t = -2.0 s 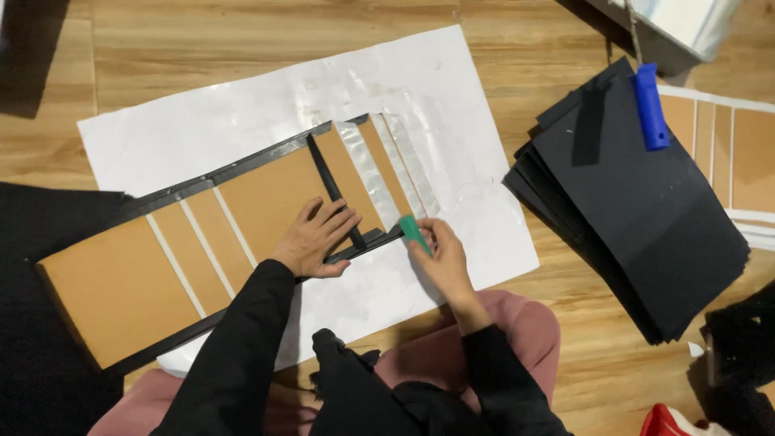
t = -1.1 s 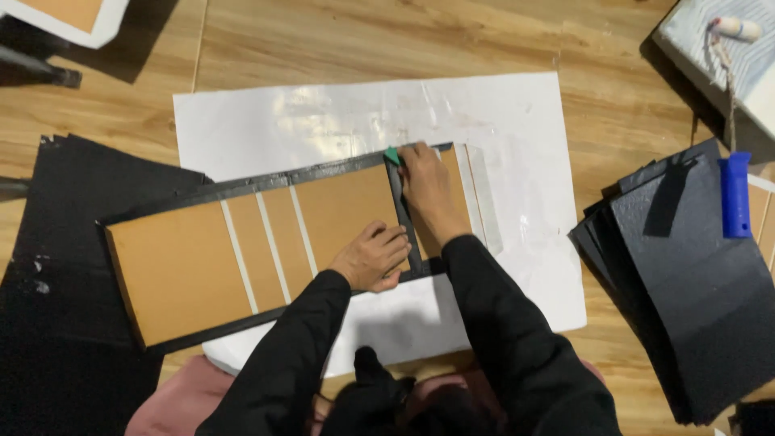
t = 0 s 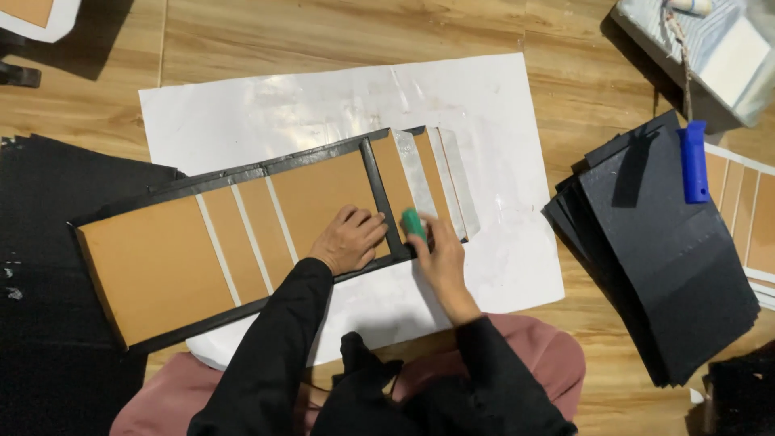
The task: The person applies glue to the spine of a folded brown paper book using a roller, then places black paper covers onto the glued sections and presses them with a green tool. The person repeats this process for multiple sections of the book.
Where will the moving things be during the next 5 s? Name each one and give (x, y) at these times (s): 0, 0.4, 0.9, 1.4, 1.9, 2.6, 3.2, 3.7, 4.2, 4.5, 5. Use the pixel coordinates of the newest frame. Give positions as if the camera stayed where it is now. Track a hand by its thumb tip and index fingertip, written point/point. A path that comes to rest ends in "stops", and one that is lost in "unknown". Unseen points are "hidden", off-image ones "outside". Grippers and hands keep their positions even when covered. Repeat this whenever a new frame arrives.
small green pressing tool: (413, 224) (363, 140) (370, 186) (379, 264) (364, 138) (404, 333) (393, 363) stops
black book cover with brown inner panels: (241, 243) (241, 240) (238, 240) (241, 243) (243, 244) (241, 254) (218, 325) (246, 285) (416, 223) (559, 230) (688, 264)
left hand: (373, 244)/(384, 226) (373, 241)/(376, 235) (373, 235)/(376, 225) (352, 211)/(356, 181) (352, 211)/(356, 179) (343, 302)/(337, 245) (307, 374)/(328, 355) outside/(398, 420) (323, 230)/(325, 227) (474, 228)/(460, 205) (622, 250)/(589, 224)
right hand: (407, 236)/(420, 216) (368, 158)/(368, 144) (381, 199)/(376, 193) (387, 279)/(383, 269) (375, 154)/(371, 143) (396, 341)/(406, 318) (406, 293)/(394, 286) (461, 298)/(443, 293) (530, 300)/(538, 279) (651, 336)/(665, 322) (731, 371)/(742, 360)

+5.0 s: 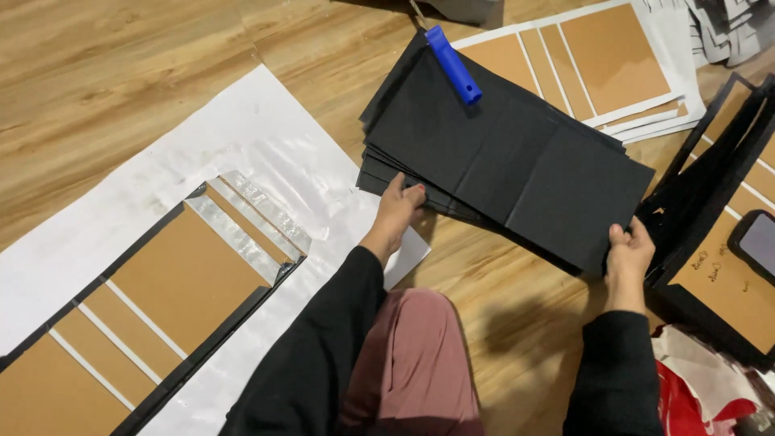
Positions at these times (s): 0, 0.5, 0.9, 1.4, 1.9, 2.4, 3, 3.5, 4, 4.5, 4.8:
small green pressing tool: (296, 406) (296, 406) (287, 402) (275, 397) (303, 320) (213, 250) (175, 232) (225, 296) (206, 264) (193, 279) (243, 329)
black book cover with brown inner panels: (103, 339) (116, 331) (105, 350) (97, 353) (82, 375) (70, 376) (84, 374) (75, 382) (75, 383) (81, 378) (73, 381)
left hand: (420, 188)/(399, 176) (237, 268)/(263, 226) (248, 263)/(262, 250) (231, 287)/(232, 266) (213, 316)/(215, 282) (197, 312)/(201, 285) (201, 309)/(198, 298) (201, 308)/(188, 304) (201, 305)/(195, 296) (183, 295)/(172, 286) (173, 320)/(153, 301)
right hand: (616, 227)/(622, 211) (358, 317)/(348, 293) (268, 426)/(272, 414) (287, 416)/(264, 400) (292, 329)/(292, 315) (207, 261)/(200, 245) (173, 237)/(171, 228) (218, 297)/(219, 291) (197, 274)/(196, 260) (192, 282)/(183, 276) (239, 342)/(236, 323)

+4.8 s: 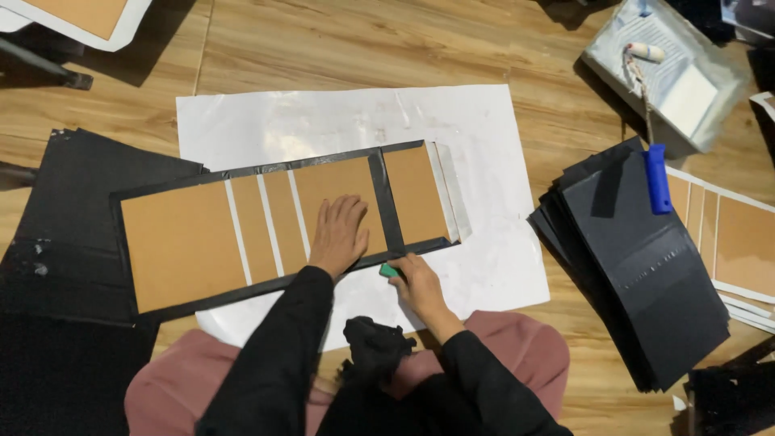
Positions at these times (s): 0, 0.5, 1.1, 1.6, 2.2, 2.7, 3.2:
small green pressing tool: (389, 271) (404, 339) (404, 339) (404, 339) (404, 339) (404, 339) hidden
black book cover with brown inner panels: (260, 229) (253, 248) (257, 265) (523, 244) (652, 270) (605, 307) (654, 273)
left hand: (364, 232)/(364, 209) (317, 280)/(329, 261) (280, 339)/(317, 321) (438, 234)/(433, 232) (535, 259)/(541, 249) (465, 254)/(476, 248) (555, 212)/(550, 195)
right hand: (387, 280)/(391, 264) (399, 313)/(415, 288) (418, 281)/(420, 268) (624, 335)/(636, 326) (718, 372)/(740, 370) (697, 401)/(721, 397) (708, 382)/(725, 382)

